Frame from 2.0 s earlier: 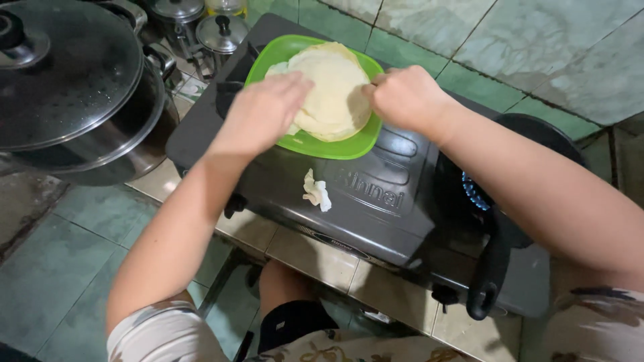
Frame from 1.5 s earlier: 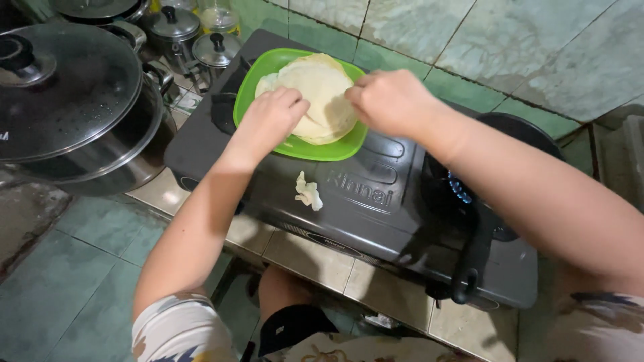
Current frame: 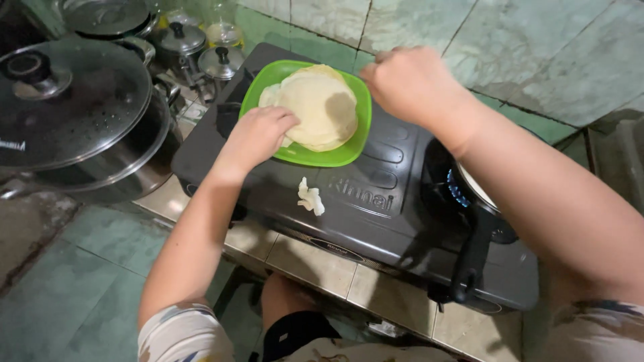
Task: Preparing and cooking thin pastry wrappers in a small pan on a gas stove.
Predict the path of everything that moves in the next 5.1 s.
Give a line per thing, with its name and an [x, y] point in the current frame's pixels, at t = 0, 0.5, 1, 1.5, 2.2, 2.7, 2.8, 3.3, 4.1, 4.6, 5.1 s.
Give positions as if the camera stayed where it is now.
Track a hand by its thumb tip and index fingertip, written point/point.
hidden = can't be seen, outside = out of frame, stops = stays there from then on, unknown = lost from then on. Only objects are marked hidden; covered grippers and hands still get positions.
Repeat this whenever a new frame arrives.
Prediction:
thin round pastry wrapper: [314, 106] [321, 105] [316, 103] [334, 110] [355, 104] [343, 105] [346, 104] [325, 119] stops
left hand: [285, 126]/[295, 118] [292, 86]/[289, 83] [293, 68]/[295, 58] [329, 89]/[328, 62] [353, 120]/[351, 116] [325, 92]/[325, 91] [324, 86]/[325, 81] [309, 77]/[304, 52] [365, 158]/[372, 151] [436, 274]/[448, 268] outside
right hand: [373, 84]/[376, 83] [425, 97]/[432, 91] [362, 88]/[361, 72] [349, 81]/[339, 74] [374, 80]/[370, 80] [377, 75]/[372, 78] [377, 73]/[371, 77] [364, 69]/[366, 48] [614, 266]/outside outside outside

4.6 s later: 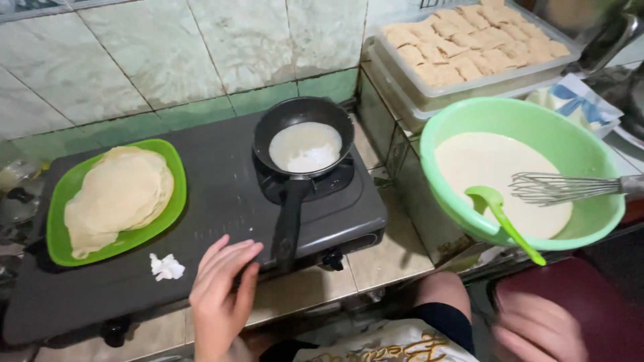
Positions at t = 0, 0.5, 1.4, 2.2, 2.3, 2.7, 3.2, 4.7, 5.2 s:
metal wire whisk: [599, 186] [599, 186] [558, 159] [541, 136] [552, 134] [551, 139] [583, 157] [521, 147] [520, 141]
green plastic ladle: [502, 219] [502, 219] [487, 169] [486, 166] [484, 166] [482, 166] [482, 166] [461, 128] [460, 127]
left hand: [253, 259]/[254, 248] [356, 289]/[362, 278] [497, 176]/[502, 172] [486, 171]/[491, 158] [485, 170]/[489, 158] [488, 167]/[488, 158] [488, 168]/[489, 158] [472, 124]/[478, 130] [470, 123]/[476, 127]
right hand: [493, 334]/[497, 312] outside outside [612, 75]/[609, 96] [631, 75]/[627, 95] [622, 77]/[620, 95] [606, 87]/[612, 101] [570, 91]/[563, 106] [579, 86]/[572, 102]

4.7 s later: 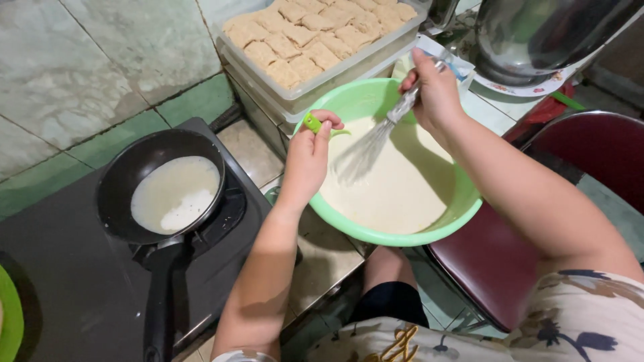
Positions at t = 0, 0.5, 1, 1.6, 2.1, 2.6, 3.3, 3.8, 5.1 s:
metal wire whisk: [392, 117] [385, 118] [342, 102] [355, 136] [371, 128] [340, 140] [360, 157] [420, 166] [496, 124]
green plastic ladle: [320, 128] [319, 127] [297, 125] [293, 125] [312, 130] [291, 127] [302, 130] [324, 129] [317, 123]
left hand: [328, 122]/[336, 125] [325, 121]/[335, 122] [312, 118]/[319, 111] [308, 119]/[310, 115] [306, 122]/[312, 119] [307, 120]/[310, 117] [316, 124]/[317, 121] [321, 119]/[330, 118] [328, 120]/[335, 123]
right hand: [410, 54]/[410, 70] [407, 56]/[408, 73] [309, 100]/[322, 107] [322, 143]/[339, 148] [352, 88]/[366, 110] [307, 139]/[319, 145] [327, 181]/[347, 180] [391, 177]/[412, 183] [557, 83]/[567, 102]

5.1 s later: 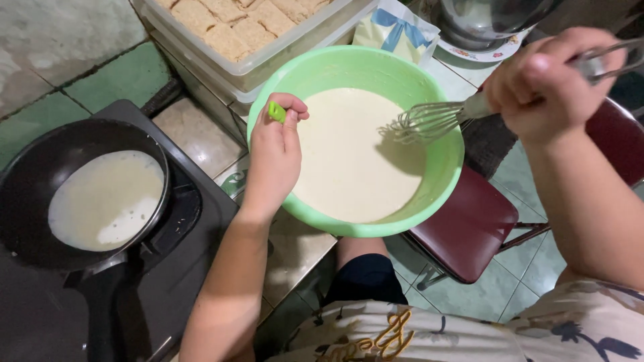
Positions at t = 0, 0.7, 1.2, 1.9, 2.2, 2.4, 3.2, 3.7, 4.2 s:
metal wire whisk: [475, 107] [494, 113] [482, 135] [466, 156] [461, 150] [451, 113] [448, 61] [424, 72] [385, 62]
right hand: [539, 61]/[547, 80] [575, 72]/[573, 90] [557, 91]/[559, 112] [530, 134]/[542, 160] [498, 114]/[514, 139] [484, 66]/[496, 94] outside/[527, 2] [454, 5]/[464, 25] outside

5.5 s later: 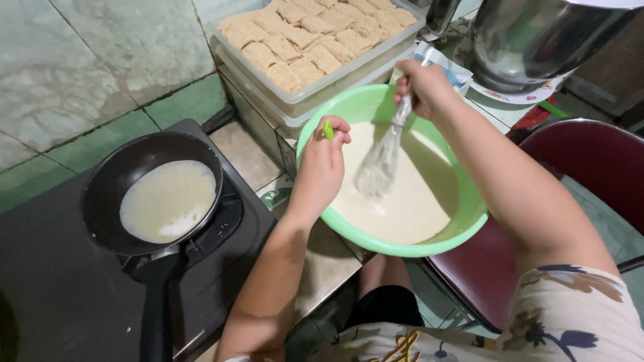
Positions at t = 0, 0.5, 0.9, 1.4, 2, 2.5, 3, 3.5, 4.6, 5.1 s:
metal wire whisk: [399, 121] [393, 133] [377, 128] [381, 131] [402, 132] [416, 123] [431, 113] [444, 110] [449, 94] [425, 103]
right hand: [403, 58]/[407, 69] [375, 70]/[383, 85] [388, 60]/[390, 75] [374, 66]/[380, 80] [374, 70]/[384, 84] [376, 69]/[387, 79] [398, 40]/[407, 49] [424, 38]/[430, 51] [450, 14]/[452, 33] [453, 21]/[450, 43]

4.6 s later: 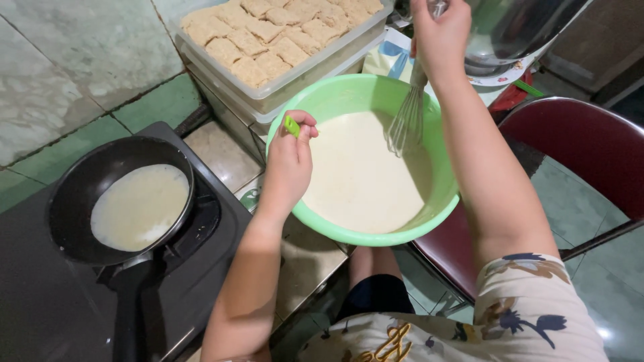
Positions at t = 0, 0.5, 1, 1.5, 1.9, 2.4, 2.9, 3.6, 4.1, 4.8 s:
metal wire whisk: [419, 78] [395, 90] [390, 96] [387, 92] [377, 105] [361, 106] [377, 115] [385, 104] [401, 101] [394, 97]
right hand: outside/[416, 16] [414, 3]/[414, 26] [422, 5]/[411, 33] outside/[416, 27] [391, 15]/[384, 43] [397, 12]/[381, 41] [375, 21]/[372, 52] [393, 6]/[388, 36] [384, 6]/[384, 41] [412, 4]/[407, 30]

